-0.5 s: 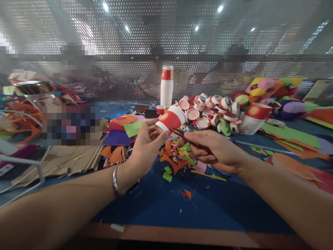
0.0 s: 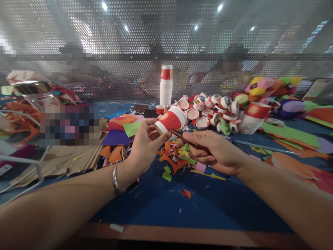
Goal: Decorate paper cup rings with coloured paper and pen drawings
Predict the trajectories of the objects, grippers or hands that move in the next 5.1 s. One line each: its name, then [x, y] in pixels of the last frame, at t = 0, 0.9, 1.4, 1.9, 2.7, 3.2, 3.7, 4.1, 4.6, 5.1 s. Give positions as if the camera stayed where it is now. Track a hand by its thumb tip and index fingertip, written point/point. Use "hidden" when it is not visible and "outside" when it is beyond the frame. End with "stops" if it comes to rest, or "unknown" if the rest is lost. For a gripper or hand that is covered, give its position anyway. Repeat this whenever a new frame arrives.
red and white paper cup: [171, 120] [171, 122] [171, 122] [171, 125] [171, 127] [171, 127] [174, 122] [178, 126] [183, 136] hidden
left hand: [172, 133]/[160, 122] [173, 135]/[162, 124] [173, 134]/[162, 125] [172, 137]/[162, 129] [171, 136]/[161, 130] [171, 137]/[162, 128] [174, 139]/[165, 126] [173, 138]/[163, 125] [176, 143]/[167, 128] [177, 148]/[174, 134]
right hand: [182, 132]/[180, 148] [182, 134]/[181, 149] [181, 134]/[181, 149] [179, 136]/[179, 150] [178, 136]/[179, 150] [178, 136]/[179, 151] [183, 127]/[189, 140] [180, 130]/[184, 143] [187, 120]/[198, 132] unknown

